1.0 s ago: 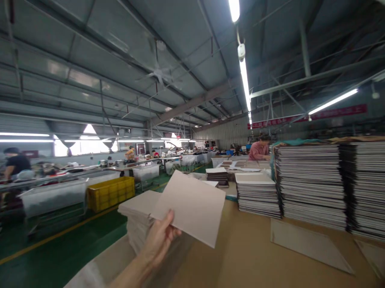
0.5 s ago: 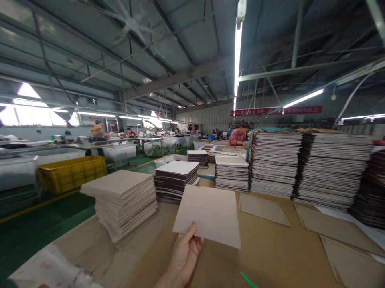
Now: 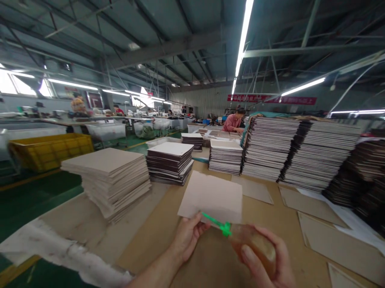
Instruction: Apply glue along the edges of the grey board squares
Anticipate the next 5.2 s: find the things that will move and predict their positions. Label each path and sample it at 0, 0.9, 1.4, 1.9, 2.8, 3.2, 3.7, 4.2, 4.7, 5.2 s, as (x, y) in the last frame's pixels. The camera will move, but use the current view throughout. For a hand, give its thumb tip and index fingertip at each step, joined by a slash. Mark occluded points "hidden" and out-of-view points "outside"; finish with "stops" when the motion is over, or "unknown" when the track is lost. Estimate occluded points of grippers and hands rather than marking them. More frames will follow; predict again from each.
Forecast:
grey board square: (212, 200) (220, 206) (222, 206) (221, 207) (223, 205) (223, 209) (223, 208) (221, 214) stops
amber glue bottle with green nozzle: (250, 244) (218, 226) (219, 227) (219, 232) (224, 223) (217, 233) (220, 230) (244, 208) (248, 199) (244, 201)
left hand: (202, 213)/(200, 206) (211, 220)/(214, 211) (213, 221)/(218, 213) (213, 222)/(216, 213) (212, 222)/(216, 213) (214, 221)/(220, 212) (214, 220)/(220, 213) (211, 220)/(214, 211) (211, 221)/(212, 209) (212, 221)/(211, 210)
right hand: (248, 245)/(256, 231) (217, 230)/(220, 218) (216, 232)/(219, 218) (219, 231)/(223, 218) (223, 223)/(228, 209) (215, 236)/(219, 221) (220, 232)/(224, 219) (241, 207)/(249, 195) (243, 200)/(250, 189) (242, 200)/(248, 189)

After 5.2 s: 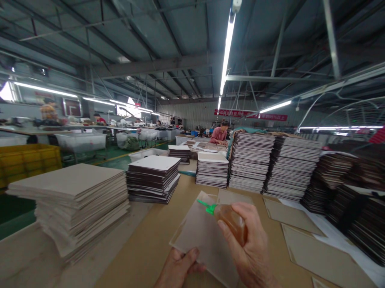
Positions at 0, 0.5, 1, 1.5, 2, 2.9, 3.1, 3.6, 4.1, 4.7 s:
grey board square: (208, 235) (208, 235) (209, 235) (209, 233) (206, 232) (206, 229) (206, 229) (205, 230) (203, 227) (205, 229)
amber glue bottle with green nozzle: (230, 221) (237, 219) (243, 225) (248, 229) (265, 239) (282, 251) (288, 255) (289, 260) (299, 272) outside
left hand: (199, 247)/(198, 231) (199, 246)/(199, 233) (200, 245)/(199, 233) (200, 245)/(199, 233) (199, 245)/(196, 233) (197, 245)/(194, 241) (197, 244)/(194, 240) (198, 245)/(193, 237) (195, 242)/(190, 239) (196, 242)/(191, 240)
right hand: (229, 220)/(234, 207) (235, 221)/(239, 209) (239, 224)/(243, 211) (248, 231)/(251, 217) (259, 237)/(263, 225) (279, 250)/(285, 239) (282, 252)/(288, 241) (284, 262)/(288, 250) (291, 269)/(298, 257) outside/(281, 281)

